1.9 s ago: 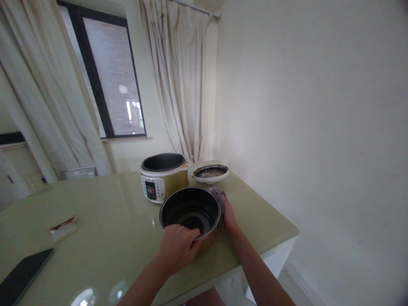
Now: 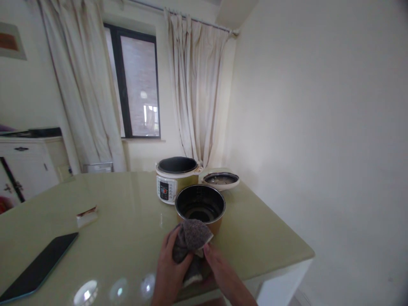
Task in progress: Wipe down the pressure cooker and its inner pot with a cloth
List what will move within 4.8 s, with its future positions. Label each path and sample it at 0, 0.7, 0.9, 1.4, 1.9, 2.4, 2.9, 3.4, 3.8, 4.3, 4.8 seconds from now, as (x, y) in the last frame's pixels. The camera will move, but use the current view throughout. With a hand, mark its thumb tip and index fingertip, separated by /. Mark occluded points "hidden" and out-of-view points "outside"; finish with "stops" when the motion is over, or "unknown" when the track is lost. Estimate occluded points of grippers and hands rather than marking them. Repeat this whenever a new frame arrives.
brown inner pot with black lining: (200, 210) (202, 208) (202, 210) (199, 217) (200, 213) (201, 212) (200, 219) (195, 219) (197, 219) (203, 218) (204, 218)
gray patterned cloth: (193, 241) (186, 236) (187, 241) (164, 225) (173, 232) (170, 226) (170, 211) (161, 223) (161, 225) (168, 232) (176, 235)
left hand: (187, 248)/(181, 228) (192, 242)/(179, 221) (183, 239)/(177, 219) (166, 213)/(164, 207) (180, 231)/(169, 221) (172, 217)/(173, 215) (174, 204)/(175, 202) (165, 221)/(163, 220) (167, 229)/(165, 231) (169, 225)/(166, 214) (175, 224)/(175, 217)
right hand: (205, 247)/(197, 243) (190, 220)/(199, 228) (193, 224)/(201, 231) (196, 223)/(204, 234) (192, 225)/(200, 233) (180, 237)/(194, 235) (194, 241)/(207, 244) (177, 238)/(185, 245) (169, 230)/(177, 235) (197, 222)/(196, 209) (210, 221)/(215, 231)

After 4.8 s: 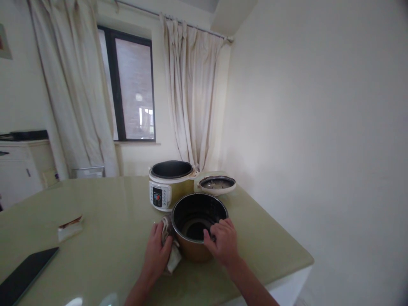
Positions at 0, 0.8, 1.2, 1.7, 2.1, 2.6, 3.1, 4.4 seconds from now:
brown inner pot with black lining: (200, 225) (197, 219) (202, 217) (202, 220) (200, 225) (202, 213) (203, 219) (197, 221)
gray patterned cloth: (169, 245) (168, 232) (181, 255) (170, 235) (168, 226) (176, 245) (180, 242) (172, 250)
left hand: (169, 233)/(168, 224) (169, 222)/(168, 213) (182, 249)/(180, 235) (170, 220)/(170, 212) (170, 217)/(171, 212) (176, 240)/(174, 231) (179, 229)/(178, 223) (173, 241)/(171, 235)
right hand: (206, 228)/(211, 239) (207, 219)/(213, 229) (181, 227)/(191, 232) (188, 239)/(203, 240) (189, 241)/(203, 244) (179, 234)/(185, 212) (210, 221)/(215, 233) (185, 234)/(195, 242)

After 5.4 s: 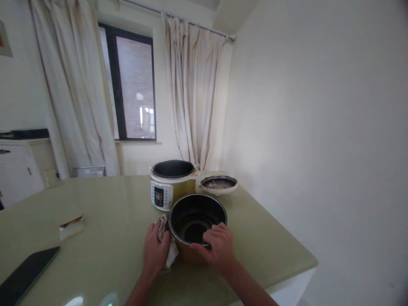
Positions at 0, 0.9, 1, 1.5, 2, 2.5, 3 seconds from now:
brown inner pot with black lining: (198, 226) (200, 222) (201, 221) (208, 216) (209, 218) (208, 213) (209, 214)
gray patterned cloth: (167, 240) (172, 250) (178, 252) (176, 246) (184, 236) (192, 256) (194, 258)
left hand: (166, 228)/(166, 223) (170, 237)/(170, 232) (177, 243)/(176, 236) (175, 237)/(176, 226) (183, 225)/(182, 218) (191, 250)/(193, 234) (192, 251)/(197, 236)
right hand: (192, 246)/(206, 247) (203, 223)/(211, 233) (196, 223)/(204, 234) (202, 222)/(204, 219) (201, 223)/(211, 233) (186, 226)/(198, 230) (186, 226)/(199, 228)

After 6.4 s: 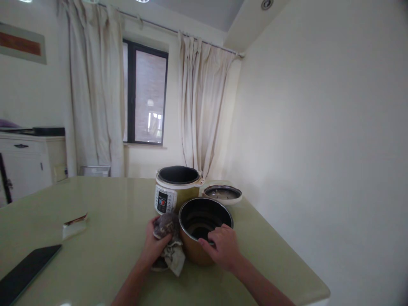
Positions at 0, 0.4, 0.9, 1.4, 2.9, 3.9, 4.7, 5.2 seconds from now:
gray patterned cloth: (169, 241) (168, 252) (172, 242) (176, 247) (177, 256) (177, 250) (170, 246) (173, 248)
left hand: (169, 232)/(160, 216) (169, 244)/(161, 217) (175, 232)/(172, 221) (178, 237)/(176, 226) (177, 243)/(174, 224) (181, 240)/(177, 225) (172, 233)/(164, 224) (176, 237)/(173, 218)
right hand: (199, 238)/(211, 246) (200, 239)/(212, 246) (201, 239)/(212, 246) (196, 235)/(207, 246) (192, 243)/(199, 240) (198, 241)/(209, 250) (216, 236)/(216, 234) (214, 227)/(218, 243)

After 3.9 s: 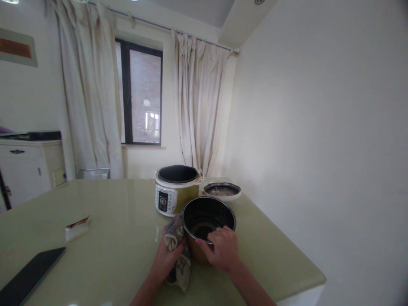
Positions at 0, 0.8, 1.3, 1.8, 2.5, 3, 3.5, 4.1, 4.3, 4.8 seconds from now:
gray patterned cloth: (178, 248) (172, 245) (174, 246) (199, 256) (182, 248) (171, 242) (175, 256) (198, 266) (186, 260) (172, 244)
left hand: (182, 238)/(178, 223) (173, 232)/(165, 223) (177, 235)/(174, 217) (198, 265)/(193, 243) unknown
right hand: (198, 238)/(210, 247) (216, 233)/(216, 231) (214, 224)/(218, 239) (203, 224)/(208, 238) (180, 228)/(190, 231) (193, 242)/(203, 247) (206, 227)/(203, 221) (195, 232)/(204, 241) (199, 231)/(207, 237) (204, 244)/(217, 246)

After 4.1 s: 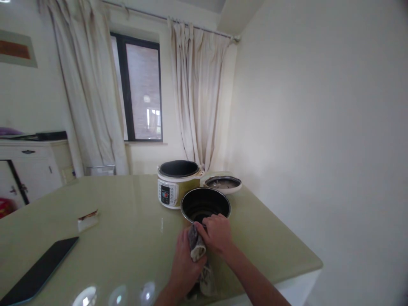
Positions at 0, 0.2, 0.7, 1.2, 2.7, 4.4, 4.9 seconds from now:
brown inner pot with black lining: (205, 212) (207, 211) (206, 218) (218, 209) (211, 226) (216, 233) (217, 231)
gray patterned cloth: (199, 252) (188, 247) (175, 233) (192, 214) (221, 197) (214, 198) (221, 199)
left hand: (198, 251)/(195, 229) (188, 238)/(184, 223) (180, 217)/(179, 207) (192, 212)/(179, 196) (187, 210)/(193, 194) (193, 207)/(199, 201) (194, 205)/(199, 196)
right hand: (196, 222)/(204, 230) (199, 221)/(207, 226) (204, 232)/(217, 234) (201, 221)/(199, 190) (212, 216)/(213, 219) (208, 221)/(207, 225) unknown

